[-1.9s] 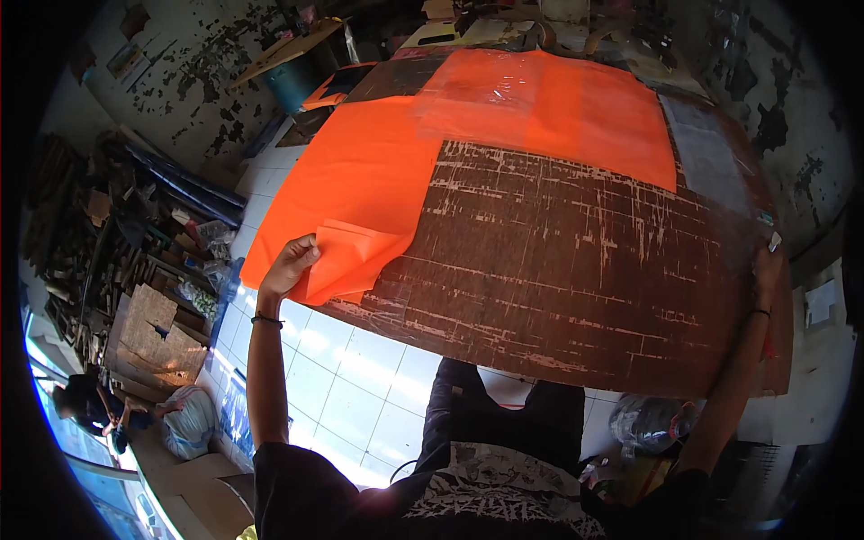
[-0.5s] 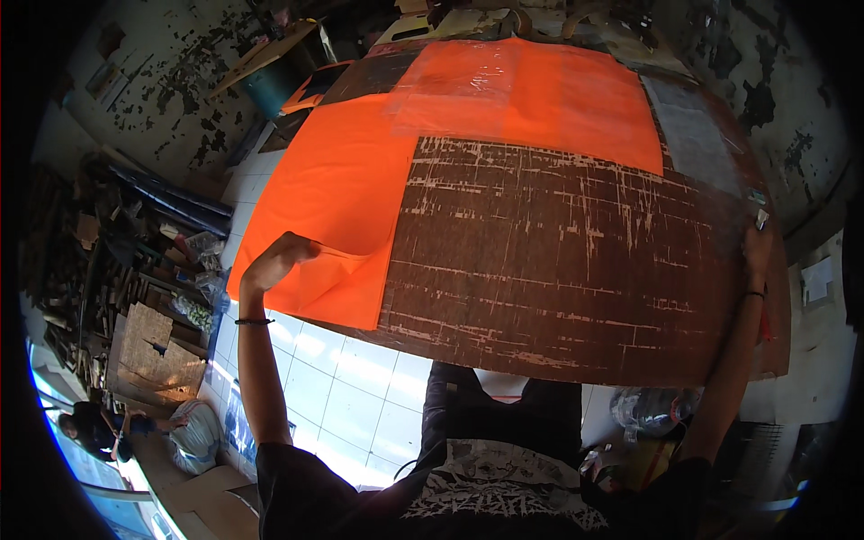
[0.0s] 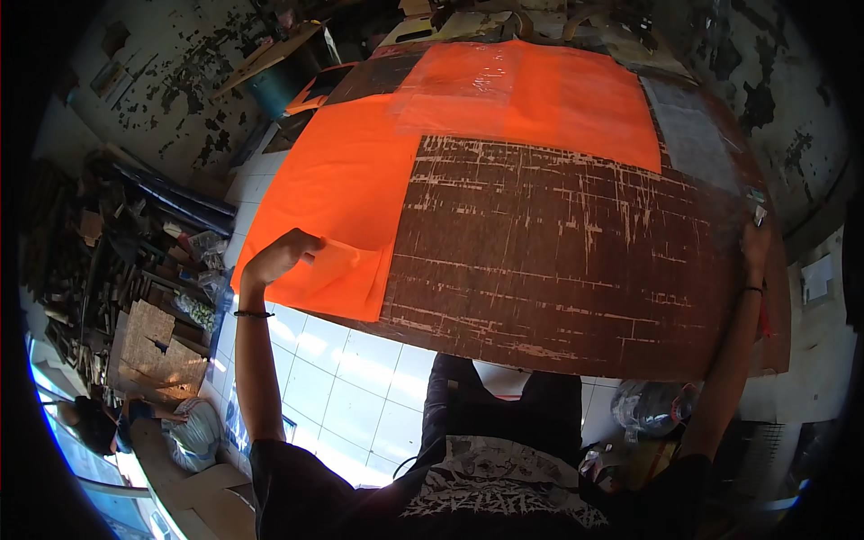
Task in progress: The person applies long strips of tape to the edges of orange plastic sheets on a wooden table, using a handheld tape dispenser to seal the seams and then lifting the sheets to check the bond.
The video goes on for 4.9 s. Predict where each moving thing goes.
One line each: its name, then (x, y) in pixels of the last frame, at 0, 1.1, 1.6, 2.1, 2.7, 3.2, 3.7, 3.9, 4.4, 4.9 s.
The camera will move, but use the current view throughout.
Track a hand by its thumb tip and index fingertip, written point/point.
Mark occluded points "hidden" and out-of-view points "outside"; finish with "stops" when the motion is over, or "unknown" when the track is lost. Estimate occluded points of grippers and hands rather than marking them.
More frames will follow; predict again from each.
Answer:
orange plastic sheet: (335, 192) (417, 241) (555, 268) stops
clear plastic sheet: (729, 219) (724, 214) (735, 217) (753, 201) (667, 311) (654, 294) stops
small metal stapler: (759, 215) (753, 207) (764, 218) (793, 253) (695, 436) (684, 421) (712, 423) (718, 399) (706, 425) (695, 418)
left hand: (310, 233)/(314, 246) (580, 234)/(544, 240) (599, 228)/(595, 172) (601, 231)/(589, 168) (635, 230)/(638, 201) (630, 249)/(642, 204) (624, 247)/(631, 207) (625, 246)/(633, 206) (633, 244)/(636, 198) unknown
right hand: (747, 211)/(746, 207) (746, 204)/(751, 199) (755, 211)/(760, 208) (770, 219)/(780, 224) (691, 413)/(695, 416) (685, 400)/(682, 407) (713, 393)/(710, 404) (706, 381)/(712, 393) (700, 402)/(699, 413) (687, 395)/(689, 406)

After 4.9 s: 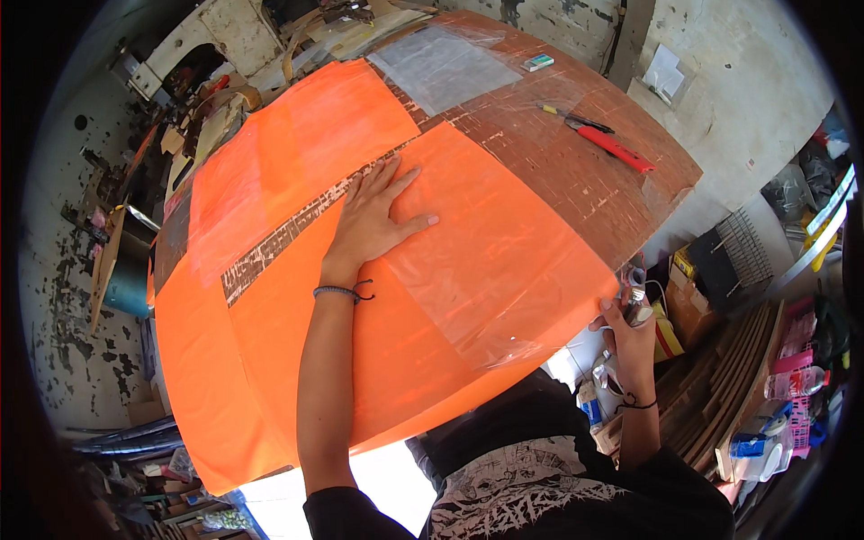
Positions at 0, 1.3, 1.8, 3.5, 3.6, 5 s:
small metal stapler: (636, 305) (618, 345) (620, 331) (624, 326) (624, 326) (627, 317)
right hand: (608, 295)/(621, 300) (596, 342)/(600, 342) (595, 319)/(608, 319) (591, 315)/(611, 317) (591, 315)/(610, 317) (595, 306)/(612, 308)

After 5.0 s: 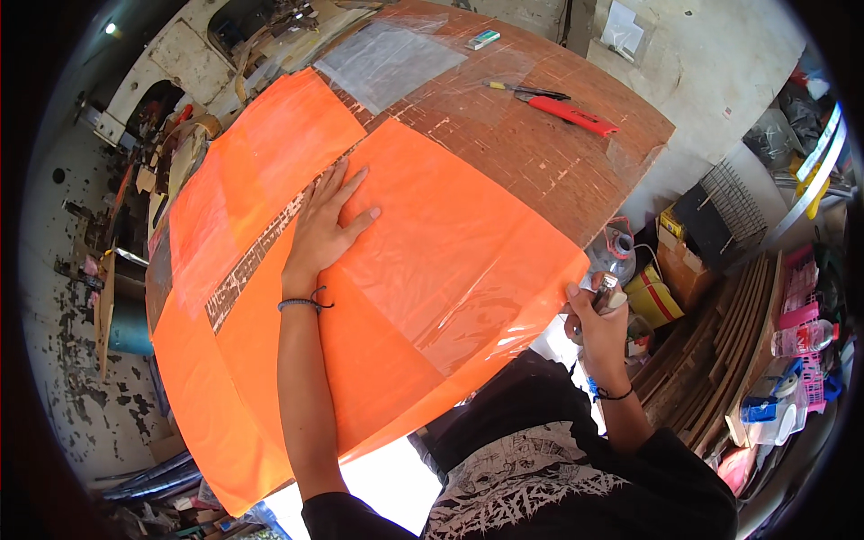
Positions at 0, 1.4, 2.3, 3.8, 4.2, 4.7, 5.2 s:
orange plastic sheet: (381, 288) (368, 303) (381, 302) (394, 322) (394, 324) (392, 315) (383, 323)
clear plastic sheet: (456, 252) (446, 248) (445, 258) (450, 275) (448, 276) (443, 272) (440, 277)
small metal stapler: (607, 293) (607, 286) (618, 285) (569, 348) (567, 348) (569, 343) (580, 220)
left hand: (377, 209)/(365, 166) (368, 207)/(353, 168) (518, 381)/(524, 354) (527, 333)/(545, 333) (529, 333)/(546, 333) (533, 332)/(549, 328) (539, 375)/(549, 377)
right hand: (570, 285)/(590, 284) (570, 278)/(592, 277) (578, 277)/(598, 274) (559, 318)/(542, 323) (553, 319)/(542, 325) (555, 316)/(545, 319) (558, 225)/(556, 206)

